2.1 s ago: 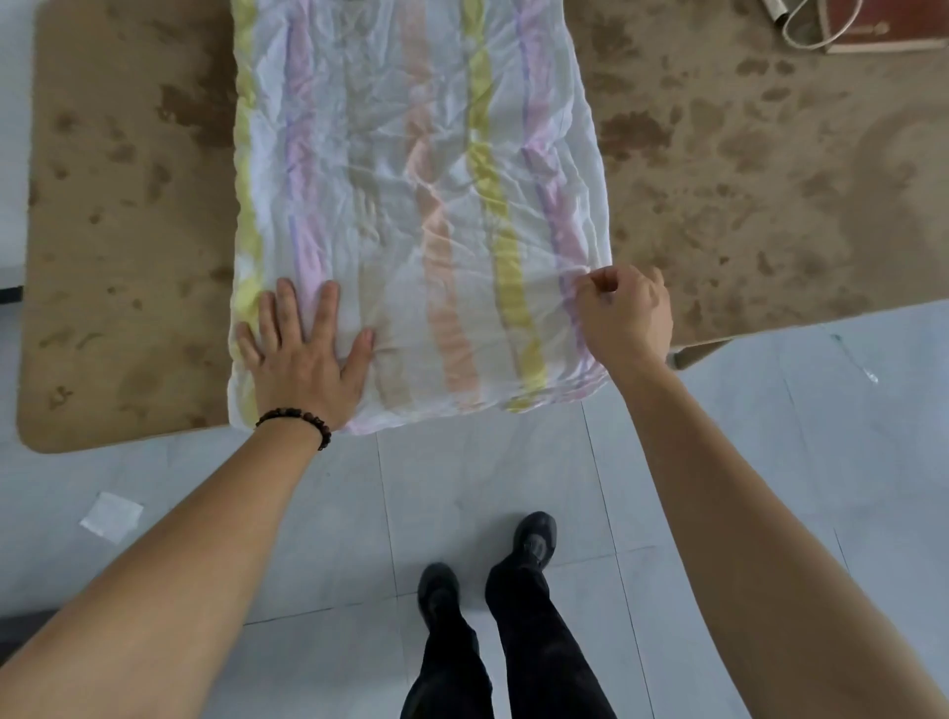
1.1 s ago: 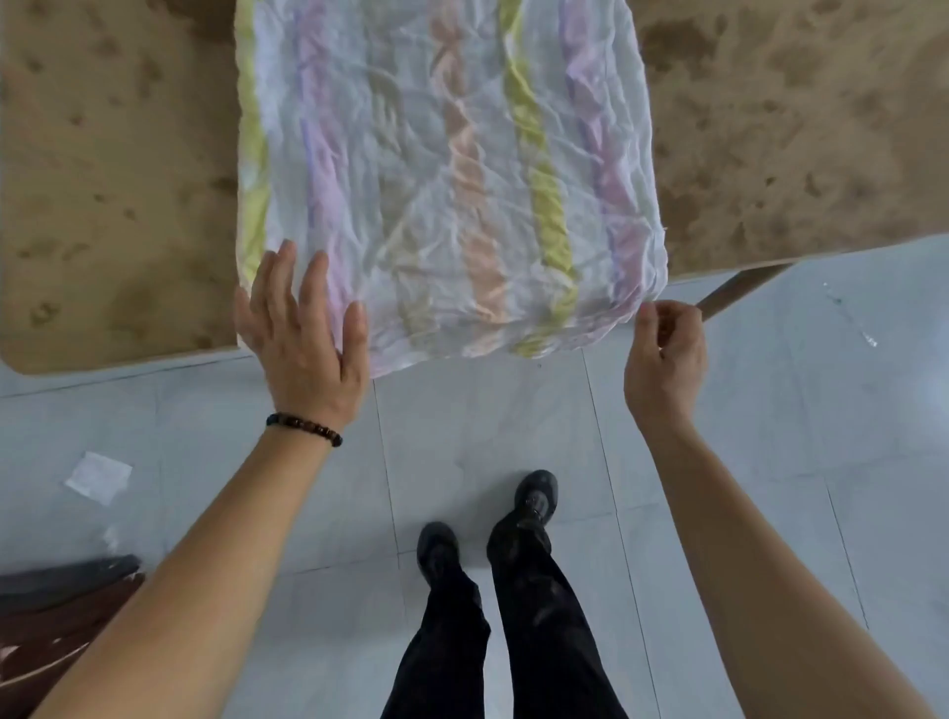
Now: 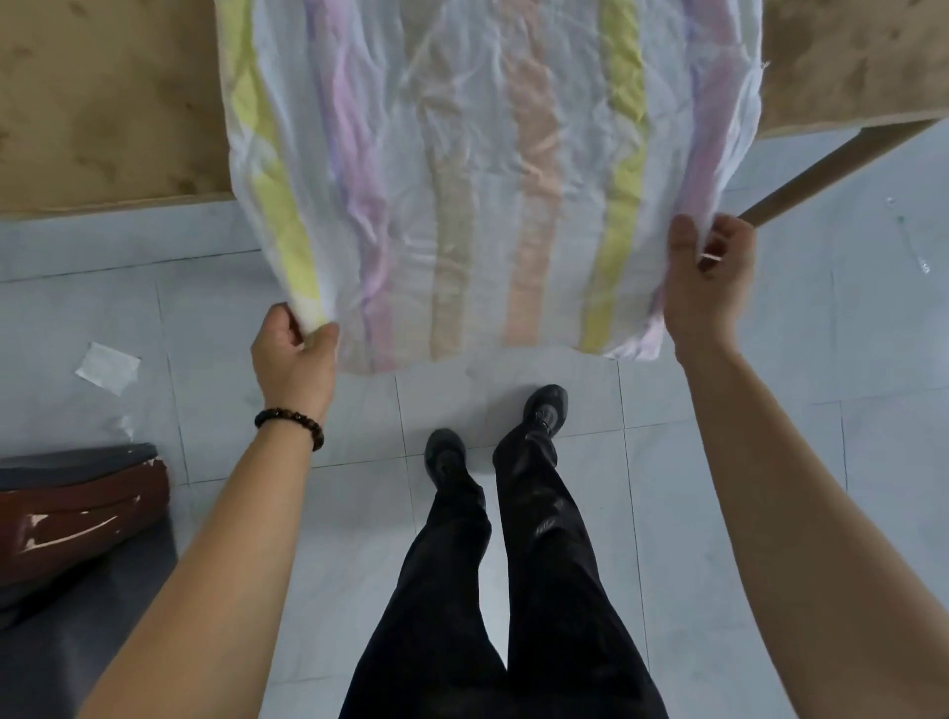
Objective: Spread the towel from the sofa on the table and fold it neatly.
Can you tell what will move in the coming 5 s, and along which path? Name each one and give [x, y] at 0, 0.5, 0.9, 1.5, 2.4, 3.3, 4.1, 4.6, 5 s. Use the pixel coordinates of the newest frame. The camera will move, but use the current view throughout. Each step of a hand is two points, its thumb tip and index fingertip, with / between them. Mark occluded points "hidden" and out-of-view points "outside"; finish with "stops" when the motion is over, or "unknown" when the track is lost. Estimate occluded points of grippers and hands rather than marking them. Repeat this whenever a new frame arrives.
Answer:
white towel with pastel stripes: [489, 96] [490, 97] [489, 105] outside outside outside outside outside outside
left hand: [336, 326]/[325, 324] [380, 203]/[347, 177] [386, 296]/[379, 276] [256, 407]/[271, 380] outside outside outside outside outside
right hand: [693, 218]/[702, 228] [588, 203]/[631, 165] [593, 275]/[596, 264] [812, 379]/[758, 331] outside outside outside outside outside

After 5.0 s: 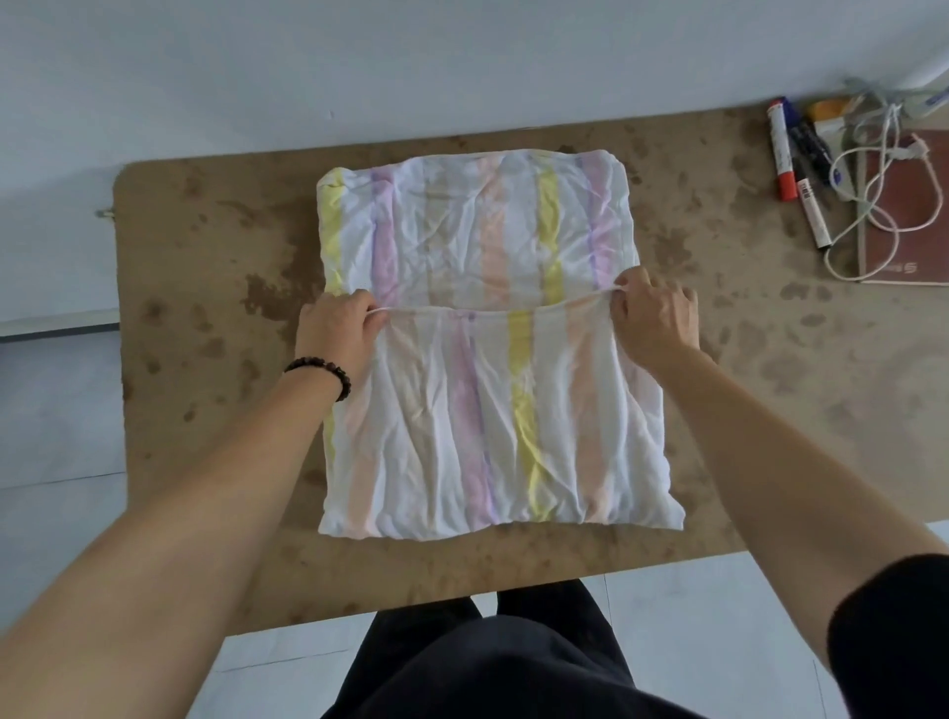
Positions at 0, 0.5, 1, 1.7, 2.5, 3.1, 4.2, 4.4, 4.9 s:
white towel with pastel stripes: [492, 341] [486, 350] [479, 385] [475, 365] [465, 415] [484, 379] [468, 333] stops
left hand: [381, 307]/[365, 313] [358, 489]/[343, 478] [338, 522]/[318, 508] [433, 409]/[402, 353] [357, 582]/[385, 535] [371, 318]/[343, 326] [388, 309]/[347, 269] [448, 332]/[412, 286] [626, 421]/[618, 400]
right hand: [623, 292]/[629, 287] [632, 477]/[662, 457] [625, 497]/[657, 475] [549, 406]/[599, 354] [625, 582]/[583, 554] [649, 327]/[663, 336] [559, 331]/[595, 283] [603, 293]/[646, 271] [604, 259]/[614, 274]

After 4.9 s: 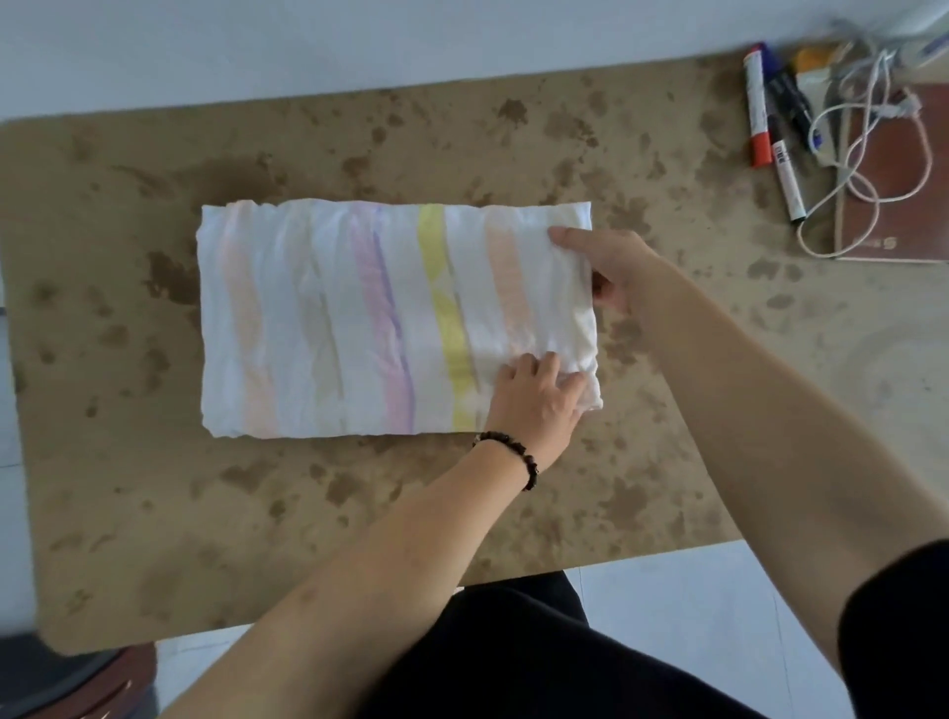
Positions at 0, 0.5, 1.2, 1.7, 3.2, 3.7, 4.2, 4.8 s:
white towel with pastel stripes: [400, 319] [294, 332] [288, 322] [289, 448] outside outside outside outside
left hand: [572, 415]/[563, 393] [206, 407]/[226, 392] [185, 265]/[197, 305] [186, 412]/[220, 436] outside outside outside outside
right hand: [545, 238]/[561, 254] [263, 191]/[276, 190] [329, 304]/[387, 307] [280, 437]/[308, 415] outside outside outside outside

